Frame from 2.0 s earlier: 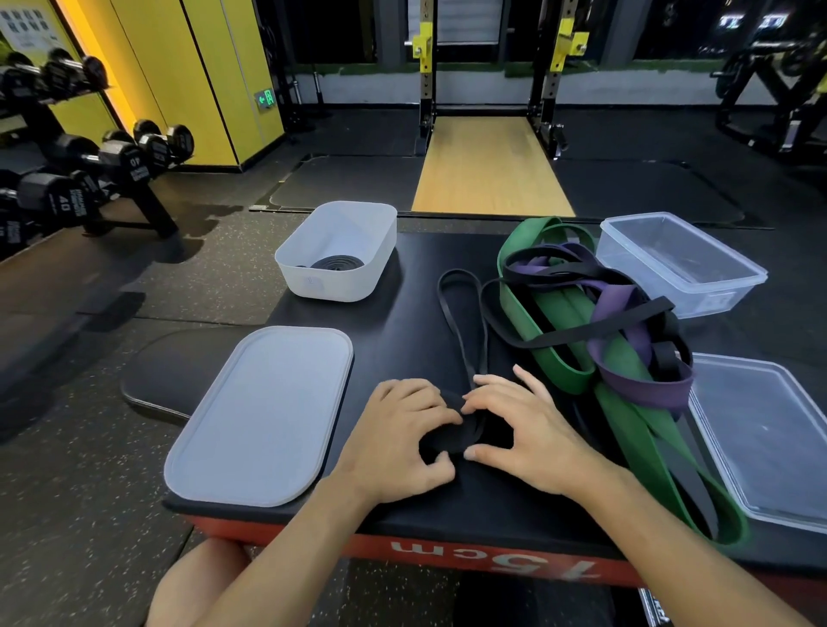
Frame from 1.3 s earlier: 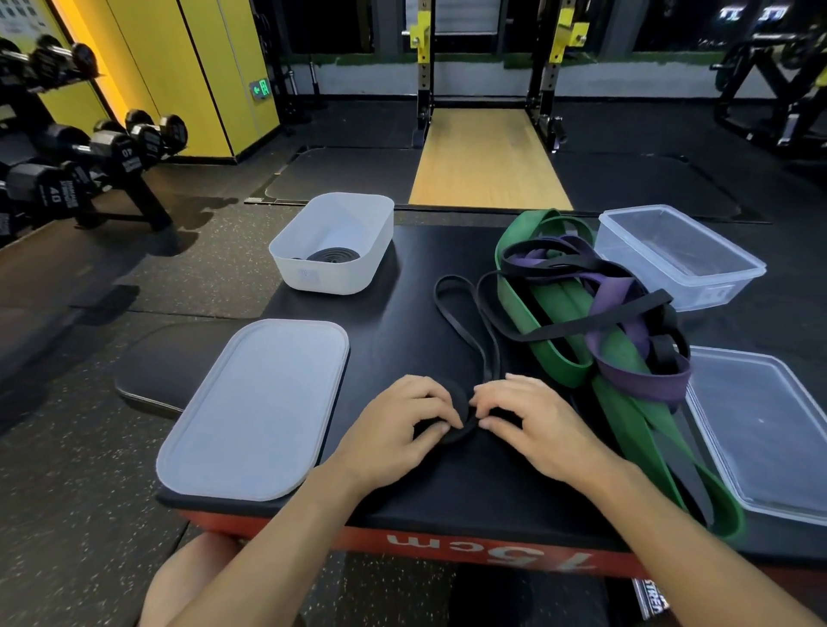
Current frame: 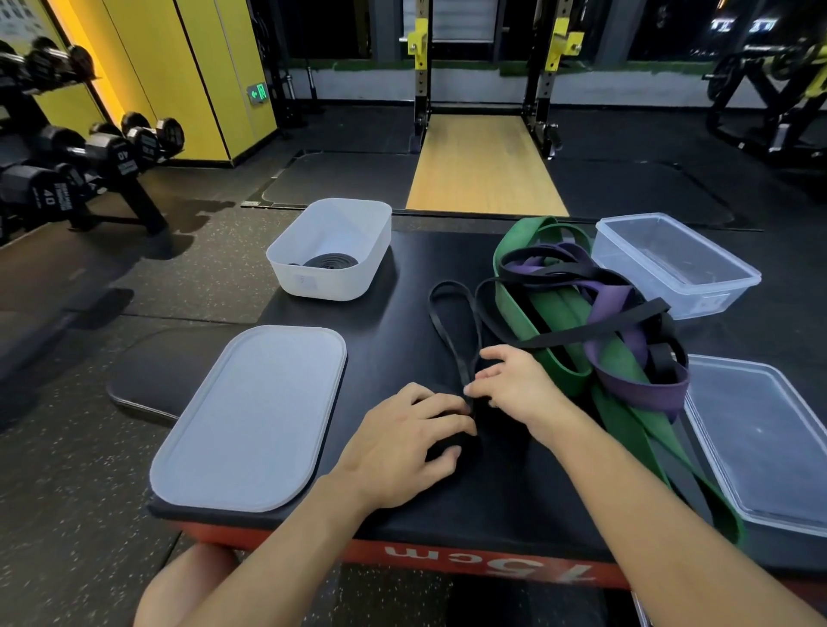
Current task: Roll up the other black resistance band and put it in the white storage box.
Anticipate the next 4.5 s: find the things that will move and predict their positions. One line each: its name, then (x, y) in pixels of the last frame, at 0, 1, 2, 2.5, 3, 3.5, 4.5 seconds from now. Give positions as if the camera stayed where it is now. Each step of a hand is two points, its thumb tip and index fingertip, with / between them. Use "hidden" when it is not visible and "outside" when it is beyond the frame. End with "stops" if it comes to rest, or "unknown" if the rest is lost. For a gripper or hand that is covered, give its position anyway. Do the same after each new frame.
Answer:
thin black resistance band: (468, 398) (477, 368) (473, 369) (469, 370) (475, 394) (469, 402) (443, 410)
left hand: (459, 443)/(476, 428) (460, 444)/(476, 428) (459, 442)/(475, 426) (459, 442)/(475, 425) (458, 442)/(474, 426) (460, 441)/(474, 426) (465, 457)/(446, 414)
right hand: (465, 392)/(480, 353) (457, 228)/(452, 222) (470, 190)/(459, 194) (449, 181)/(451, 198) (451, 243)/(453, 231) (477, 393)/(471, 390) (462, 406)/(445, 370)

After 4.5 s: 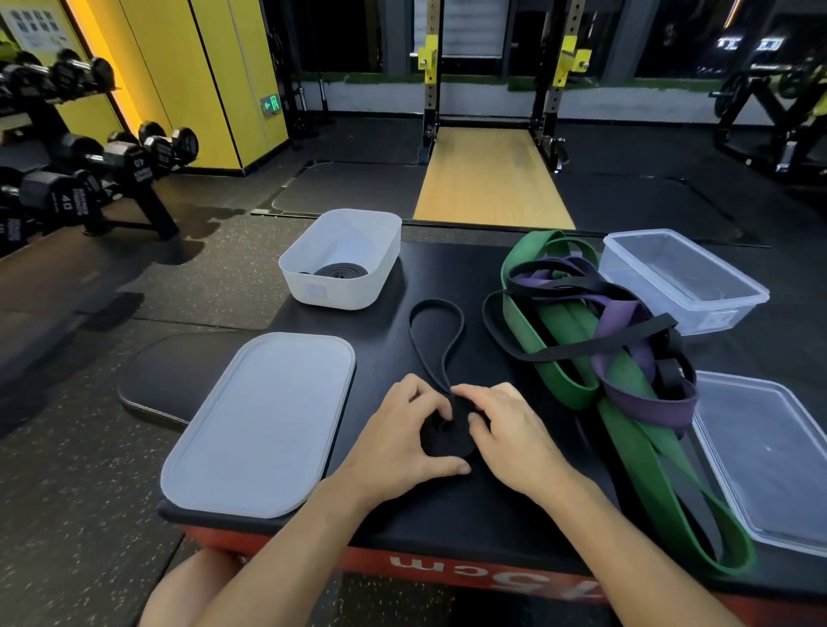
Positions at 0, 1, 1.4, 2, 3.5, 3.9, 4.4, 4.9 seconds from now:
thin black resistance band: (451, 420) (451, 424) (454, 426) (452, 434) (456, 427) (463, 435) stops
left hand: (473, 468)/(454, 425) (453, 431)/(449, 406) (447, 433)/(450, 428) (448, 431)/(446, 420) (448, 429)/(444, 417) (445, 428)/(448, 422) (445, 430)/(448, 423) (439, 407)/(442, 399)
right hand: (470, 417)/(453, 380) (424, 470)/(455, 404) (445, 480)/(443, 388) (434, 474)/(453, 404) (427, 450)/(481, 384) (452, 483)/(457, 370) (451, 479)/(440, 382) (447, 481)/(449, 393)

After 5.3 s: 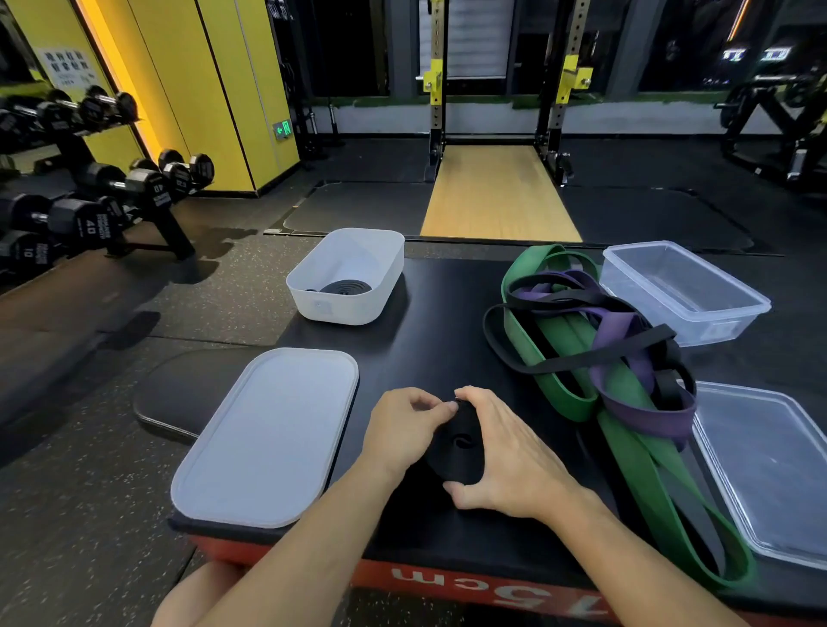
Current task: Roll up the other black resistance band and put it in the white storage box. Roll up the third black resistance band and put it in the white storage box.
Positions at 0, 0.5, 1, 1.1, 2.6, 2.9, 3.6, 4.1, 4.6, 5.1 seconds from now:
thin black resistance band: (457, 445) (460, 433) (431, 395) (422, 383) (357, 261) (357, 268) (364, 273) (362, 264) stops
left hand: (453, 401)/(451, 408) (460, 388)/(465, 383) (432, 355)/(436, 348) (419, 343)/(424, 338) unknown
right hand: (444, 488)/(455, 389) (445, 476)/(456, 380) (419, 434)/(429, 341) (409, 422)/(414, 333) (358, 274)/(367, 262) (358, 270)/(366, 259) (371, 274)/(368, 268) (371, 262)/(373, 267) (390, 255)/(381, 261) (482, 290)/(482, 271)

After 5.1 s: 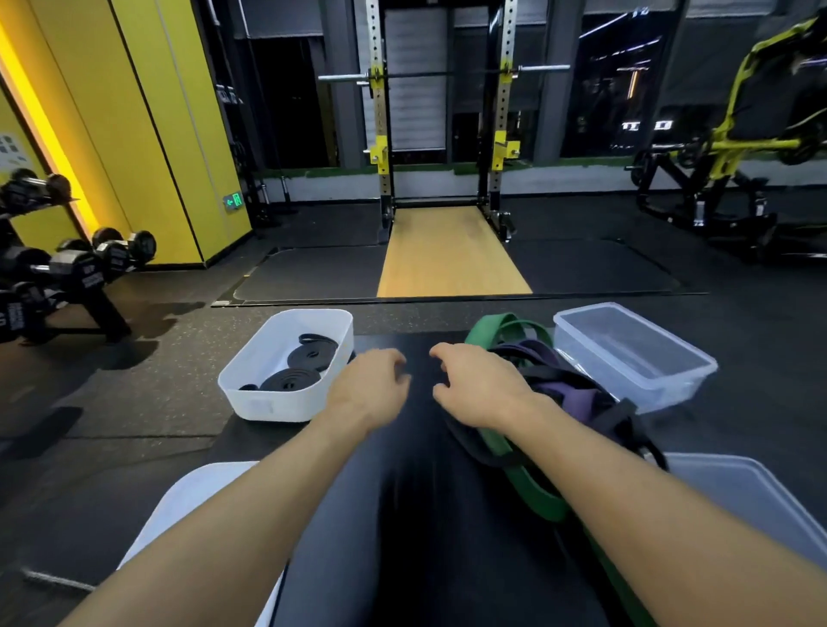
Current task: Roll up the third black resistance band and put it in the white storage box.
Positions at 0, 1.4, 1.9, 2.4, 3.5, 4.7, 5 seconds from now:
black resistance band: (569, 384) (472, 390) (420, 437) (430, 410) (393, 415) (410, 433) (415, 440)
purple resistance band: (562, 388) (562, 388) (562, 388) (522, 459) (569, 439) stops
left hand: (405, 371)/(404, 358) (397, 366)/(407, 362) (332, 398)/(328, 418) (447, 446)/(434, 391) (344, 363)/(361, 375) (419, 391)/(385, 422) (386, 430)/(393, 427)
right hand: (438, 382)/(436, 358) (572, 442)/(553, 388) (521, 466)/(507, 414) (475, 391)/(485, 401) (473, 486)/(473, 489) (420, 396)/(438, 414) (419, 437)/(433, 429)

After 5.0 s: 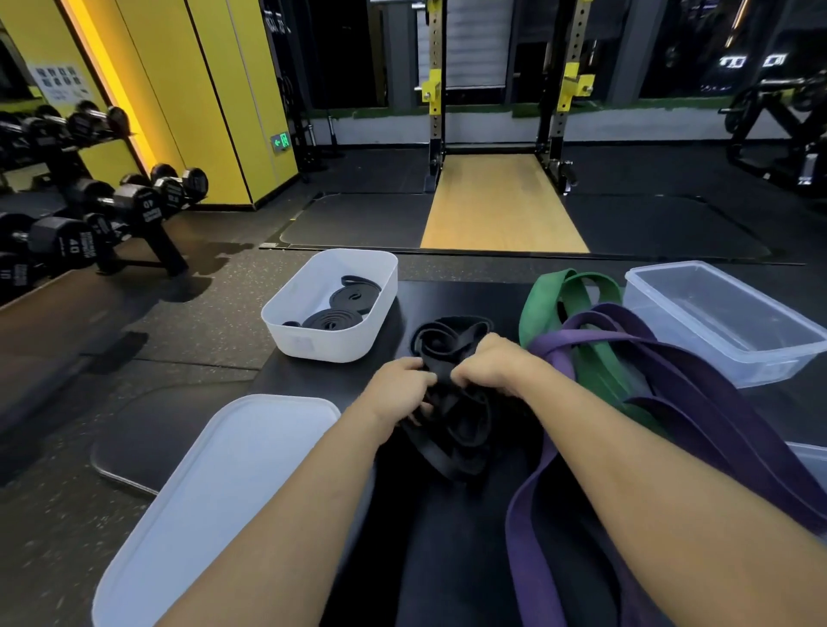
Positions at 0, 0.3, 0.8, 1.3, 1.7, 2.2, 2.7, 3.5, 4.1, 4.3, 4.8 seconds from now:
black resistance band: (452, 392) (449, 346) (461, 358) (476, 368) (467, 375) (476, 362) (484, 360) (450, 369) stops
left hand: (425, 378)/(433, 376) (428, 353)/(408, 314) (433, 400)/(424, 361) (367, 413)/(366, 369) (408, 446)/(426, 397) (383, 431)/(348, 385) (457, 443)/(440, 446) (457, 472)/(438, 517) (441, 452)/(471, 424) (442, 485)/(472, 496) (477, 489)/(477, 501)
right hand: (460, 389)/(475, 382) (450, 307)/(465, 271) (468, 364)/(473, 350) (517, 439)/(524, 416) (501, 400)/(499, 379) (501, 384)/(499, 372) (555, 313)/(550, 319) (516, 303)/(514, 282) (467, 319)/(504, 311) (474, 327)/(479, 308) (498, 307)/(485, 274)

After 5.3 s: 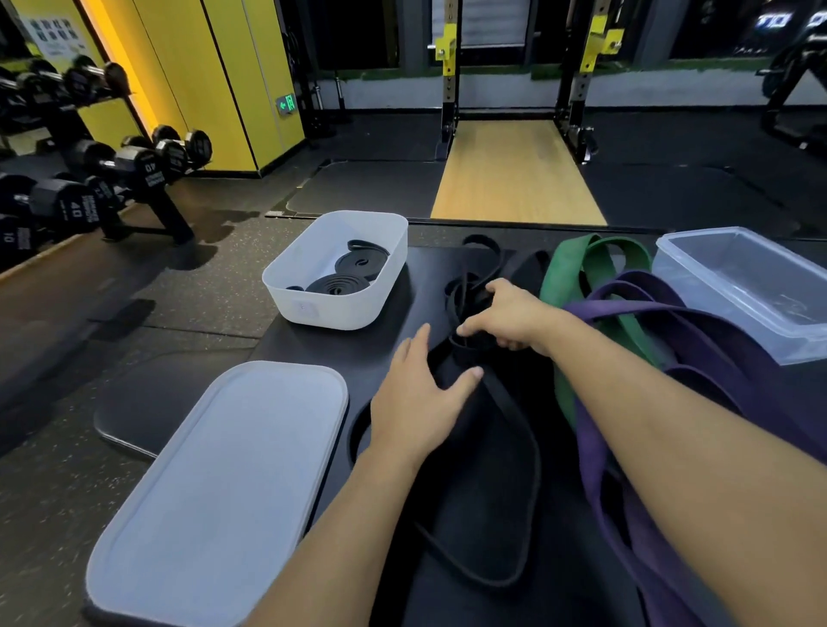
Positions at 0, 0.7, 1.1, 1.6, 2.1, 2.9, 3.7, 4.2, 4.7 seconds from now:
black resistance band: (476, 356) (470, 339) (455, 343) (454, 340) (459, 326) (463, 329) (460, 322) (456, 335) (466, 326)
left hand: (485, 369)/(431, 318) (459, 369)/(452, 331) (450, 335)/(454, 335) (459, 330)/(451, 351) (453, 354)/(449, 349) (441, 354)/(460, 314) (443, 355)/(432, 364) stops
right hand: (462, 324)/(489, 288) (494, 232)/(486, 194) (484, 351)/(457, 309) (462, 313)/(435, 284) (506, 163)/(523, 137) (488, 294)/(482, 261) (498, 259)/(506, 220) (472, 304)/(459, 262) (474, 257)/(500, 236)

